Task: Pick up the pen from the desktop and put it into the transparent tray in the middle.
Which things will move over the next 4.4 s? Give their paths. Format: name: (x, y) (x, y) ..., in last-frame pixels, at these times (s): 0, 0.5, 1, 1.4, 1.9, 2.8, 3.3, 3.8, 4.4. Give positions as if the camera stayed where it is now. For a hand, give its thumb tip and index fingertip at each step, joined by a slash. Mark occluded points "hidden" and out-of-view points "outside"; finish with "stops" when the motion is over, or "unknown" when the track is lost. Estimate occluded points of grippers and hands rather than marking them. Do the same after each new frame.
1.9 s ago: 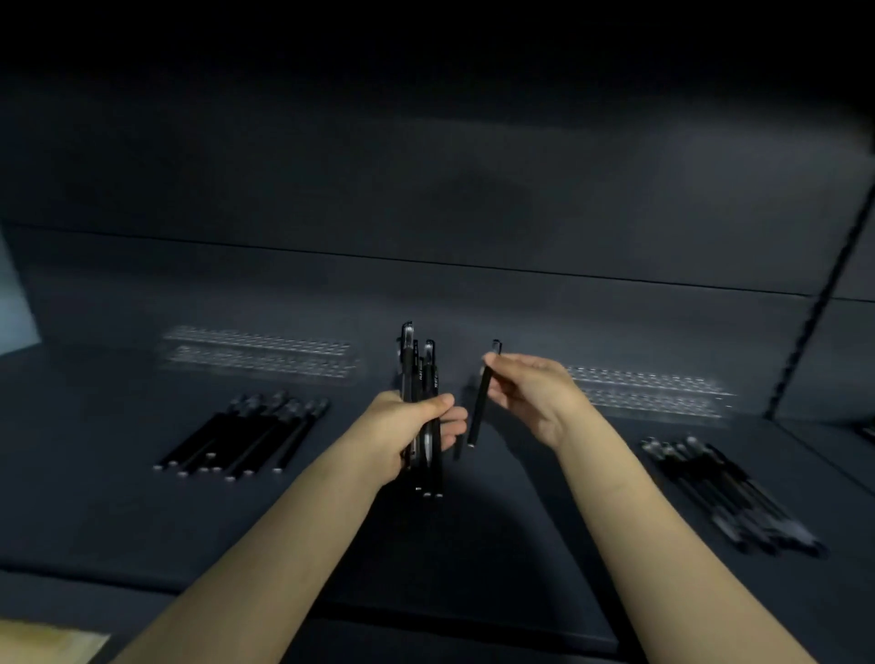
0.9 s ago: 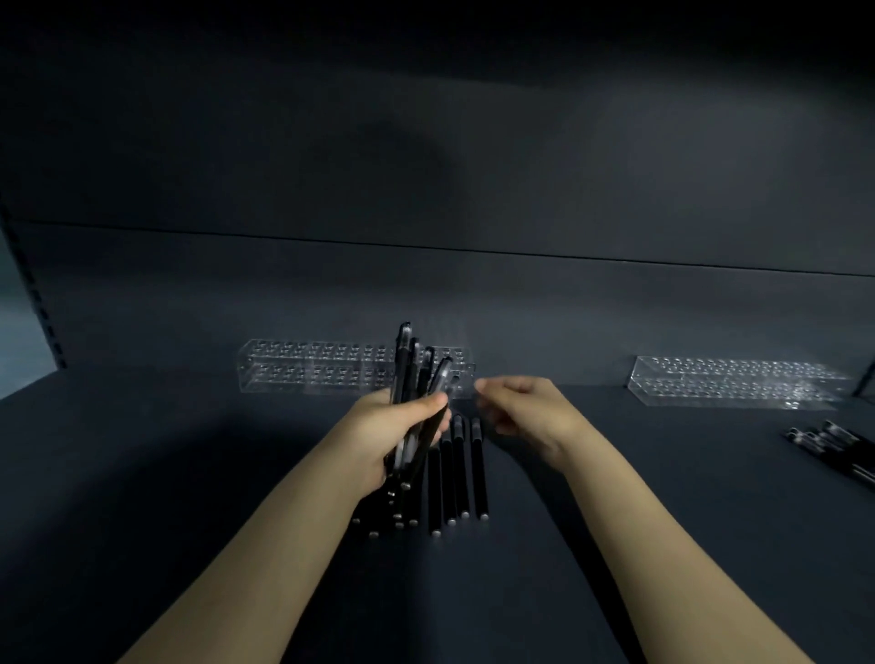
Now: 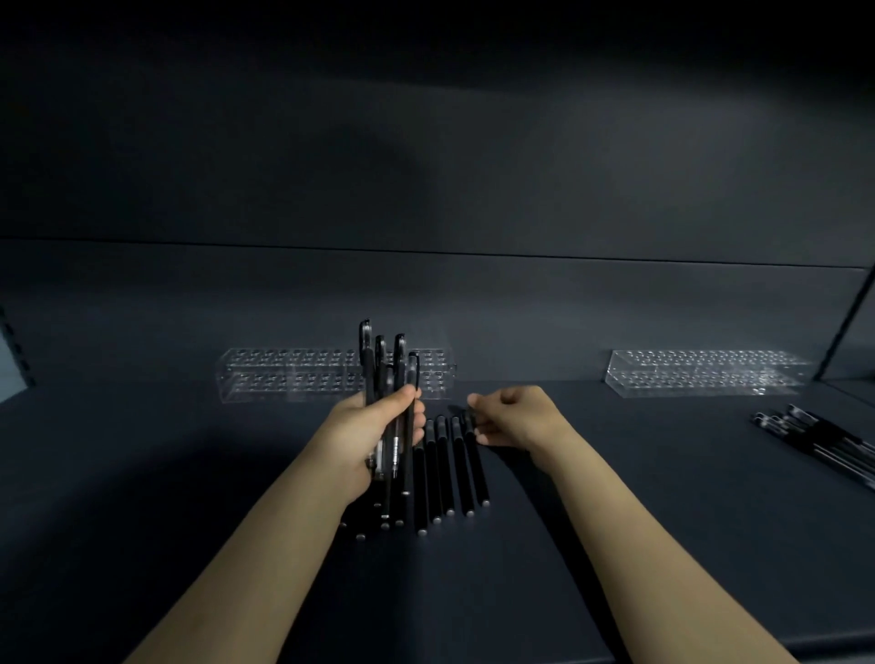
bunch of black pens: (388, 404) (421, 410) (408, 405) (420, 410) (510, 410) (749, 408) (769, 409) (593, 388) (403, 386)
black pen: (412, 422) (453, 427) (495, 442) (476, 464) hidden hidden hidden hidden hidden
clear-barrel pen with black cap: hidden hidden hidden (444, 416) (560, 418) (870, 445) (872, 456) hidden hidden
black pen: hidden hidden hidden hidden hidden (759, 427) (778, 422) (636, 407) (477, 450)
clear-barrel pen with black cap: hidden hidden hidden hidden hidden hidden hidden (600, 394) (413, 387)
left hand: (415, 389)/(423, 393) (451, 402)/(461, 404) (441, 395)/(449, 403) (448, 400)/(455, 410) (549, 398)/(560, 409) (770, 397)/(771, 393) (786, 396)/(793, 401) (596, 370)/(607, 380) (416, 376)/(431, 374)
right hand: (467, 396)/(472, 414) (452, 381)/(450, 376) (489, 392)/(493, 384) (474, 390)/(471, 404) (548, 364)/(557, 360) (815, 407)/(812, 403) (809, 377)/(796, 376) (637, 361)/(641, 355) (453, 407)/(463, 408)

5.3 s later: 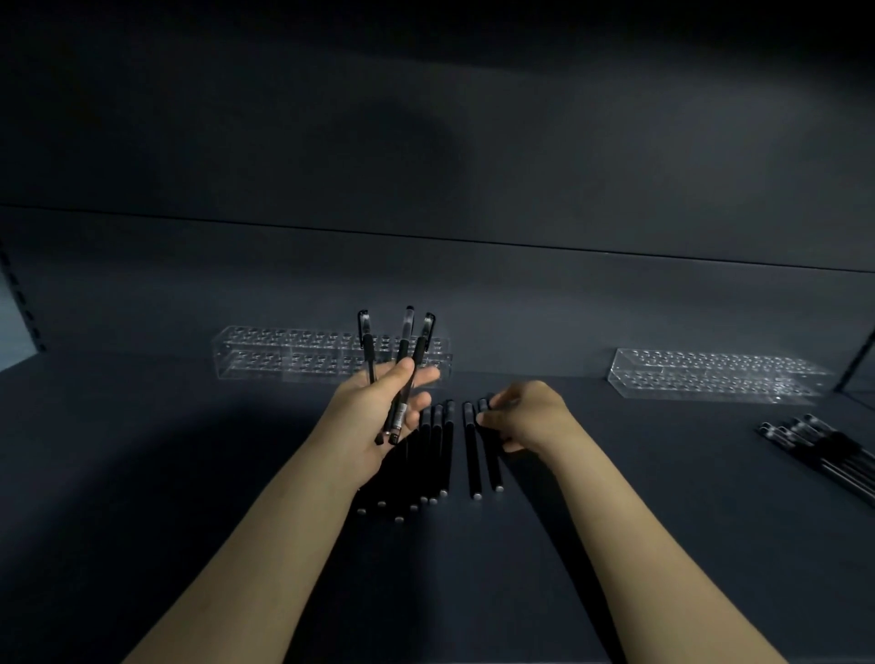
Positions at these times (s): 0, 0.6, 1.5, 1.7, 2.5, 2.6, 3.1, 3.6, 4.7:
bunch of black pens: (396, 375) (398, 378) (602, 396) (696, 420) (709, 418) (708, 416) (717, 419) hidden hidden
clear-barrel pen with black cap: (413, 376) (413, 380) (627, 432) (745, 490) (792, 506) (811, 505) (832, 479) stops
black pen: (401, 370) (404, 371) (639, 391) (732, 423) (756, 418) (748, 416) (771, 418) (742, 401) (473, 463)
clear-barrel pen with black cap: (372, 375) (373, 378) (583, 394) (684, 425) (697, 416) (691, 418) (700, 416) (662, 405) (432, 380)
left hand: (413, 363)/(422, 366) (416, 364)/(424, 368) (638, 391)/(653, 402) (730, 418)/(739, 427) (736, 405)/(736, 414) (731, 401)/(736, 412) (747, 405)/(747, 416) (705, 392)/(706, 405) (441, 372)/(439, 390)
right hand: (479, 417)/(492, 412) (439, 394)/(435, 382) (662, 357)/(659, 354) (748, 379)/(741, 385) (781, 472)/(786, 453) (782, 472)/(782, 450) (830, 443)/(837, 436) (717, 359)/(703, 357) (473, 351)/(463, 364)

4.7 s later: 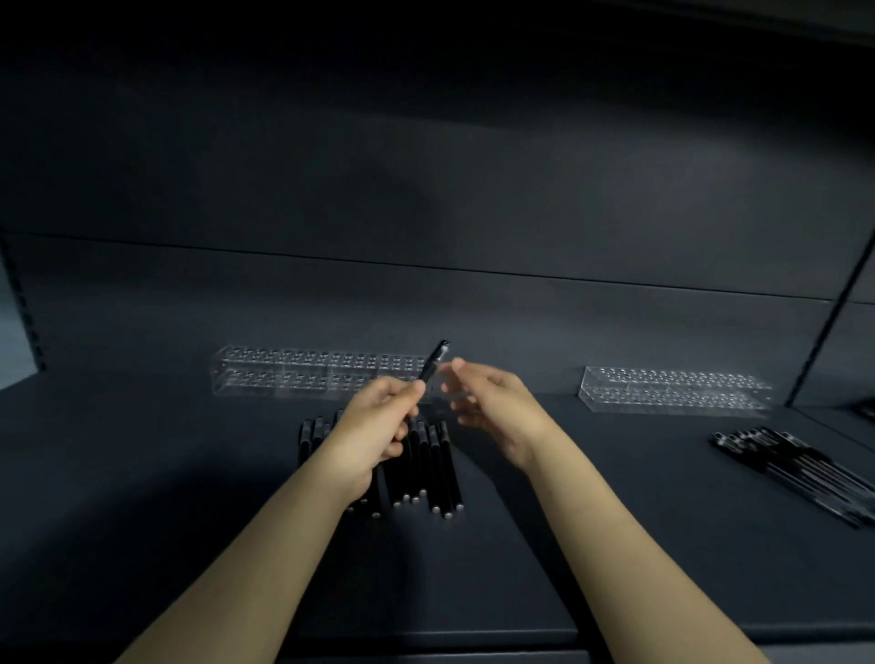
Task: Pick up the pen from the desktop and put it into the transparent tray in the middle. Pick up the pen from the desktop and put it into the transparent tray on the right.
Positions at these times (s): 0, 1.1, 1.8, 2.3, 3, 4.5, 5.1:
clear-barrel pen with black cap: (414, 390) (830, 474) hidden hidden hidden hidden hidden
left hand: (422, 384)/(420, 399) (784, 491)/(716, 444) outside/(830, 403) outside outside/(856, 412) outside outside
right hand: (452, 365)/(442, 376) (792, 444)/(804, 446) outside outside outside outside outside

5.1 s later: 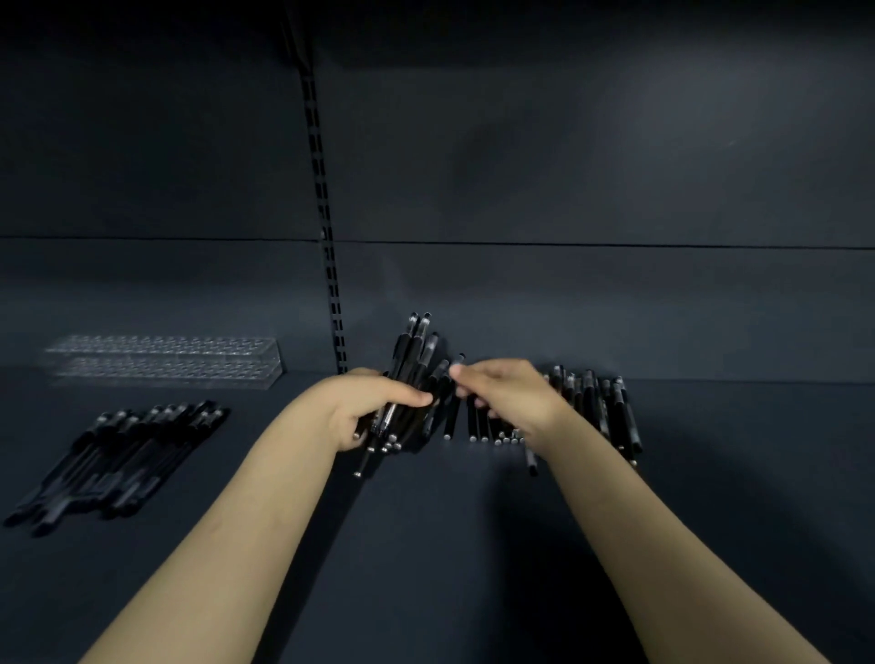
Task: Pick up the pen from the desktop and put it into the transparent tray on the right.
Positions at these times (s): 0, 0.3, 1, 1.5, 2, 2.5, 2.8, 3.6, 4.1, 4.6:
bunch of black pens: (403, 386) (305, 382) outside outside outside outside outside outside outside outside
black pen: (443, 394) (328, 393) outside outside outside outside outside hidden hidden hidden
left hand: (442, 406)/(421, 397) (317, 402)/(322, 393) outside outside outside outside outside outside outside outside
right hand: (452, 367)/(451, 381) (346, 357)/(351, 364) outside outside outside outside outside outside outside outside

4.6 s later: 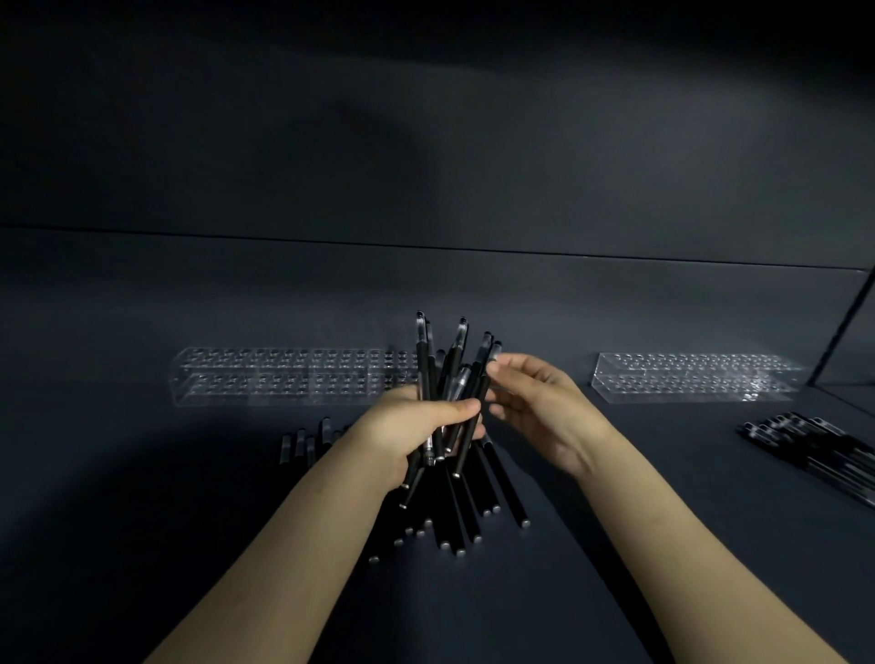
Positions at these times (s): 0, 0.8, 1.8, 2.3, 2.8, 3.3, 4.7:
bunch of black pens: (443, 400) (438, 401) (424, 394) (448, 401) (428, 399) (447, 404) (462, 397)
black pen: (477, 409) (517, 476) (517, 476) (517, 476) hidden hidden hidden
black pen: hidden (467, 396) (525, 470) (525, 474) (525, 474) hidden hidden
black pen: hidden hidden (449, 418) (469, 438) (541, 466) (533, 472) hidden
black pen: hidden hidden hidden hidden (444, 409) (470, 408) (552, 476)
left hand: (480, 405)/(479, 404) (472, 400)/(476, 404) (456, 377)/(467, 383) (480, 395)/(493, 407) (450, 397)/(459, 402) (473, 401)/(483, 405) (498, 388)/(512, 398)
right hand: (486, 367)/(487, 363) (493, 361)/(481, 369) (501, 415)/(501, 424) (499, 370)/(491, 366) (517, 404)/(517, 408) (492, 367)/(487, 356) (544, 348)/(550, 335)

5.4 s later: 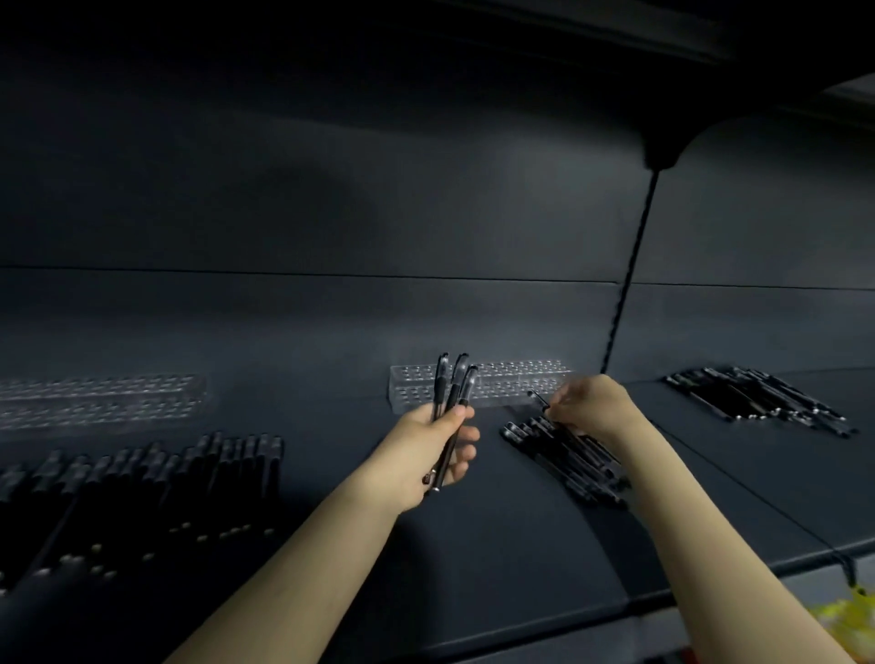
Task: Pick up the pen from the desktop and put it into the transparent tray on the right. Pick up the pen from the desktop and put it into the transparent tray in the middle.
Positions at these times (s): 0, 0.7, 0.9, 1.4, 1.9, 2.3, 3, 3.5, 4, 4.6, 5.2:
bunch of black pens: (448, 418) (380, 417) (275, 410) (182, 412) hidden hidden hidden hidden hidden hidden hidden
black pen: (455, 429) (398, 417) (354, 433) (286, 478) (279, 490) (279, 490) hidden hidden hidden hidden hidden
black pen: hidden (388, 406) (282, 396) (180, 401) (250, 403) (331, 469) (329, 476) (329, 476) (329, 476) (329, 476) hidden
clear-barrel pen with black cap: hidden (366, 417) (260, 415) (155, 413) (193, 426) (177, 427) (334, 396) (597, 434) (614, 448) hidden hidden
left hand: (462, 411)/(472, 417) (385, 405)/(400, 412) (281, 403)/(302, 407) (198, 399)/(208, 412) (225, 409)/(241, 424) (203, 397)/(218, 424) (314, 403)/(319, 421) (491, 457)/(467, 431) (495, 464)/(469, 438) (658, 409)/(622, 381) (750, 381)/(682, 372)
right hand: (550, 413)/(555, 412) (405, 370)/(405, 373) (349, 393)/(353, 398) (271, 403)/(290, 424) (282, 370)/(276, 372) (317, 436)/(328, 440) (354, 354)/(350, 355) (565, 401)/(584, 414) (572, 409)/(581, 413) (740, 401)/(738, 390) (752, 377)/(745, 366)

